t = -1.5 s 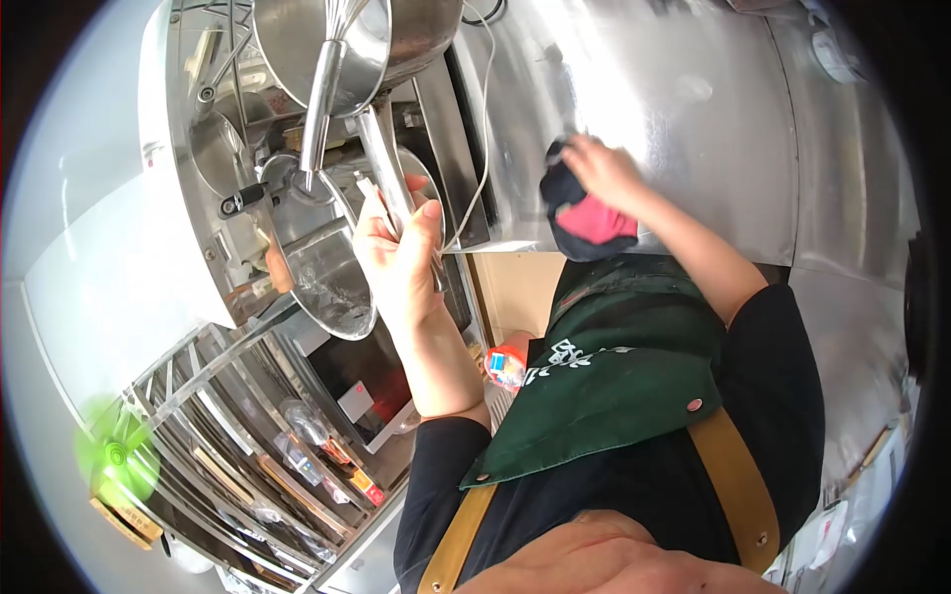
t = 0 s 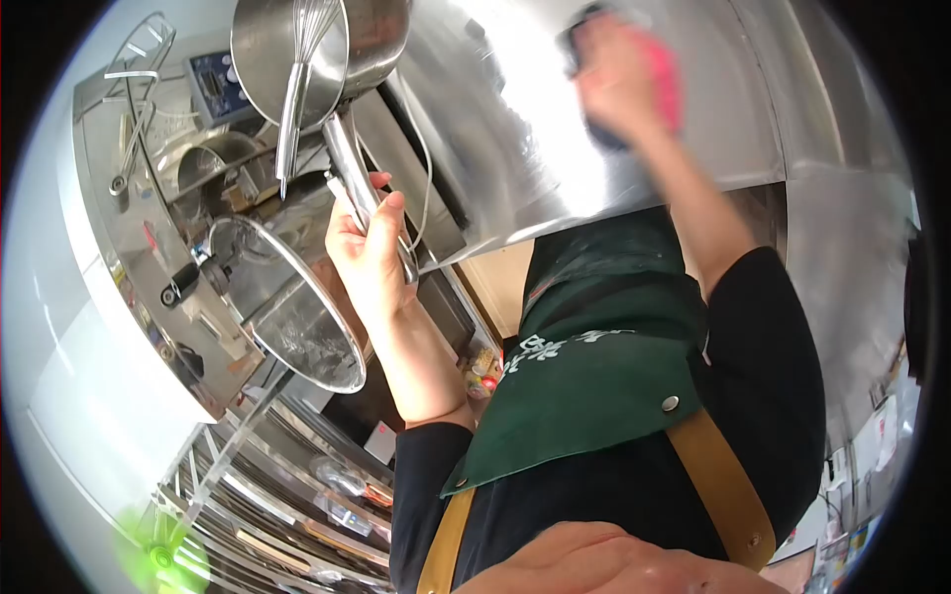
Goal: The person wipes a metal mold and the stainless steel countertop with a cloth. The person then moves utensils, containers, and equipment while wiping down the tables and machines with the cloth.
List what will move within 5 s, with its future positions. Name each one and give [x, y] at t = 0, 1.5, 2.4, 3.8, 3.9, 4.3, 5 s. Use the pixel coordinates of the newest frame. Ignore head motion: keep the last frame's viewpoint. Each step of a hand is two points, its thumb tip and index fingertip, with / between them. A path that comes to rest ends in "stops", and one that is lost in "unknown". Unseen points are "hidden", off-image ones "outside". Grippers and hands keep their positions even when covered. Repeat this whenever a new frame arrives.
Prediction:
pink and black cloth: [630, 77] [760, 69] [720, 41] [456, 100] [448, 52] outside outside
steel saucepan: [318, 53] outside [540, 28] outside stops
metal whisk: [297, 82] [489, 12] [576, 39] [609, 5] stops
white power cable: [425, 156] outside [407, 3] outside outside outside [252, 4]
left hand: [392, 192]/[378, 175] [458, 125]/[445, 122] [414, 79]/[413, 101] outside outside/[324, 0] outside [264, 12]/[270, 17]
right hand: [583, 68]/[587, 35] [717, 40]/[740, 16] [596, 8]/outside [421, 134]/[434, 99] [405, 81]/[435, 47] outside outside

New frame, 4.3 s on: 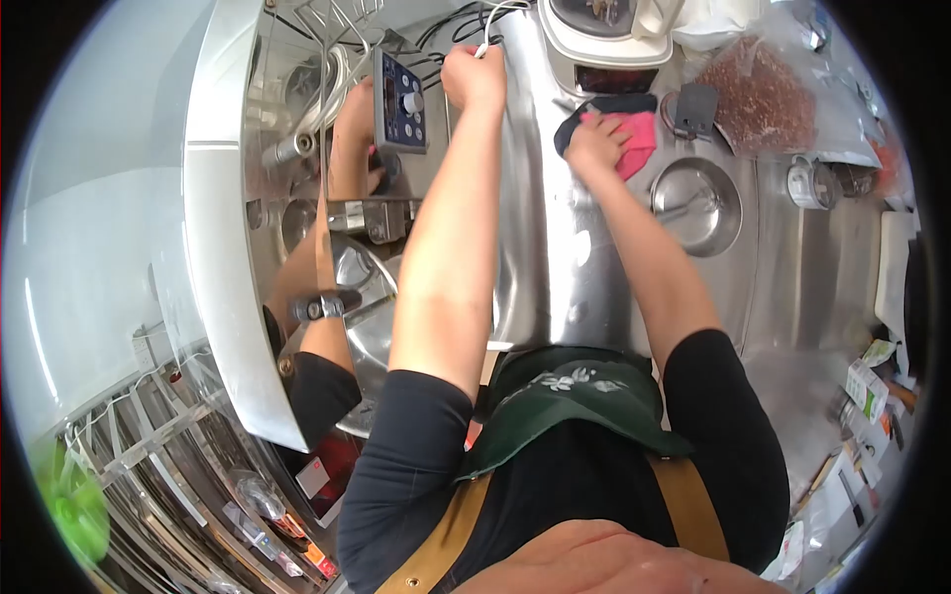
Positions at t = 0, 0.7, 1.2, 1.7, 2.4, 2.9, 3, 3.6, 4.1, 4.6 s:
pink and black cloth: [615, 134] [483, 24] [525, 95] [543, 291] [552, 333] [510, 341] [512, 347] [490, 362] [488, 369] [368, 351]
white power cable: [493, 15] [437, 34] [481, 88] [562, 179] [562, 179] [562, 179] [562, 179] hidden hidden hidden
white bowl: hidden hidden hidden hidden hidden [336, 331] [336, 331] [336, 331] [334, 327] [334, 414]
left hand: [492, 52]/[480, 56] [458, 62]/[457, 70] [463, 64]/[459, 70] [543, 144]/[502, 109] [504, 456]/[501, 452] [487, 480]/[487, 477] [488, 478]/[488, 474] [401, 399]/[397, 390] [349, 339]/[347, 329] [348, 426]/[346, 417]
right hand: [576, 133]/[603, 114] [459, 42]/[447, 33] [506, 130]/[493, 120] [515, 334]/[505, 316] [567, 355]/[535, 333] [519, 353]/[501, 336] [526, 362]/[505, 347] [517, 374]/[489, 365] [523, 382]/[498, 374] [368, 347]/[365, 328]

